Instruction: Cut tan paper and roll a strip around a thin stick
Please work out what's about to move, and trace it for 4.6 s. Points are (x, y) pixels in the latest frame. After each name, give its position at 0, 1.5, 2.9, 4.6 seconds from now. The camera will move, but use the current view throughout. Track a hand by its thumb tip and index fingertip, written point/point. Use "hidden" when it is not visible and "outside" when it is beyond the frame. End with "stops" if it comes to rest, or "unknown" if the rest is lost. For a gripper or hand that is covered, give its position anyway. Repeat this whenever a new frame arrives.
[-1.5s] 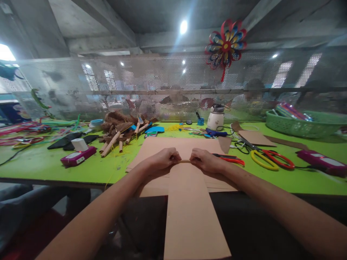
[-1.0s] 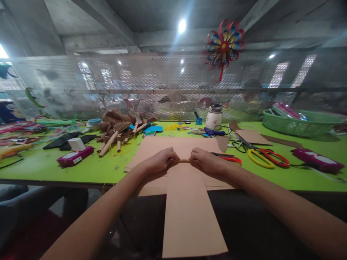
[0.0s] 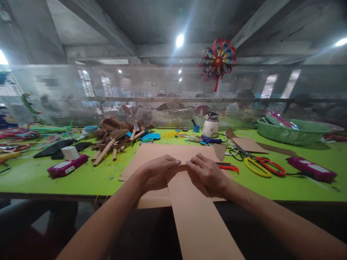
long tan paper strip: (197, 212) (193, 215) (191, 210) (169, 200)
left hand: (181, 165)/(173, 170) (181, 176)/(182, 180) (177, 167)/(173, 174) (179, 163)/(172, 170)
right hand: (192, 168)/(186, 165) (193, 173)/(197, 180) (194, 165)/(204, 171) (190, 163)/(186, 166)

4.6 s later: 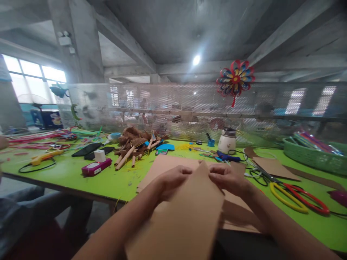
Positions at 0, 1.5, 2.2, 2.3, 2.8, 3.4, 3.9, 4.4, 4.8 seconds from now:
long tan paper strip: (185, 215) (201, 213) (206, 243) (206, 243) (204, 240) (208, 243) (207, 232) (200, 208) (203, 207)
left hand: (196, 177)/(188, 183) (194, 191)/(196, 191) (197, 189)/(197, 191) (197, 189)/(197, 191) (198, 188)/(196, 191) (197, 188)/(197, 193) (197, 190)/(195, 197) unknown
right hand: (209, 179)/(204, 182) (201, 189)/(200, 193) (205, 189)/(205, 193) (205, 190)/(205, 193) (206, 189)/(207, 192) (213, 191)/(216, 196) (214, 194)/(215, 198) (213, 195)/(207, 194) (210, 188)/(205, 188)

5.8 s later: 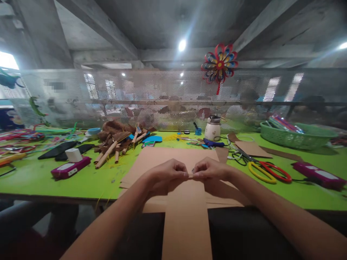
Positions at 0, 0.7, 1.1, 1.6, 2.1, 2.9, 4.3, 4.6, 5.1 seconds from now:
long tan paper strip: (187, 218) (194, 223) (200, 221) (203, 217) (205, 211) (178, 212) (201, 225) stops
left hand: (187, 178)/(186, 181) (187, 177)/(189, 180) (185, 175)/(181, 180) (186, 171)/(180, 177) (185, 170)/(181, 174) unknown
right hand: (195, 179)/(198, 182) (193, 177)/(198, 183) (195, 173)/(197, 178) (199, 167)/(203, 172) (205, 157)/(204, 164) (200, 171)/(200, 174) (196, 177)/(199, 181) (200, 178)/(203, 182) (202, 180)/(203, 183)

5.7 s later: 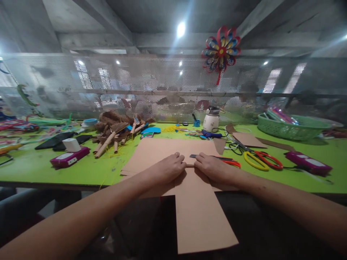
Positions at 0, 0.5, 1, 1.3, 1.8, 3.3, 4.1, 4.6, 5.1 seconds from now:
long tan paper strip: (201, 207) (195, 203) (194, 204) (193, 204) (190, 205) (194, 214) (195, 213) (196, 211) (195, 205)
left hand: (183, 171)/(184, 174) (179, 164)/(179, 162) (181, 163)/(182, 163) (182, 167)/(184, 162) (179, 165)/(181, 165) (181, 168)/(179, 171) (181, 172)/(180, 176) (182, 161)/(179, 168) (191, 161)/(182, 168)
right hand: (200, 169)/(199, 171) (199, 165)/(200, 169) (198, 165)/(197, 168) (199, 164)/(198, 169) (198, 165)/(198, 171) (196, 169)/(198, 172) (196, 172)/(197, 172) (200, 173)/(197, 173) (201, 169)/(193, 164)

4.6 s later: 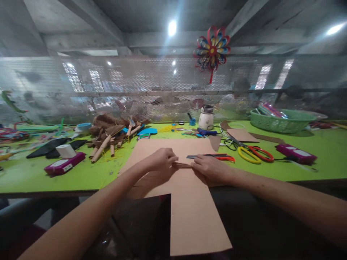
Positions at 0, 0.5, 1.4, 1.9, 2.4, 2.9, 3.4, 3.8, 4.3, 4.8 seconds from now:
long tan paper strip: (195, 207) (194, 201) (190, 192) (190, 195) (182, 194) (188, 194) stops
left hand: (179, 161)/(177, 167) (188, 160)/(180, 167) (184, 159)/(180, 166) (183, 162)/(180, 167) (182, 160)/(179, 168) (177, 160)/(170, 167) (177, 159)/(173, 165) (179, 155)/(173, 164) stops
right hand: (197, 170)/(195, 170) (198, 166)/(190, 163) (193, 158)/(195, 163) (192, 161)/(193, 167) (193, 159)/(196, 165) (194, 158)/(197, 164) (193, 159)/(197, 165) (195, 156)/(197, 163) (192, 156)/(196, 162) (193, 157)/(199, 164)

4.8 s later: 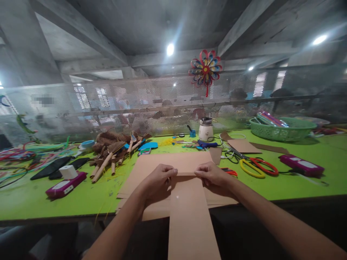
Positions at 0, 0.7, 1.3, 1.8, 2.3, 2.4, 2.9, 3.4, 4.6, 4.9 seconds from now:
long tan paper strip: (191, 216) (185, 221) (182, 222) (176, 214) (178, 214) (196, 212) (196, 210) (193, 219) (198, 221) (198, 220)
left hand: (180, 173)/(174, 182) (180, 175)/(177, 181) (181, 176)/(179, 181) (177, 171)/(179, 173) (179, 169)/(182, 172) (179, 169)/(181, 175) (179, 175)/(181, 178) (181, 177)/(184, 178) (184, 179)/(185, 180) (184, 179)/(185, 180)
right hand: (194, 173)/(201, 181) (194, 178)/(198, 185) (192, 179)/(196, 182) (184, 179)/(177, 171) (194, 173)/(192, 175) (193, 176)/(192, 179) (188, 174)/(185, 177) unknown

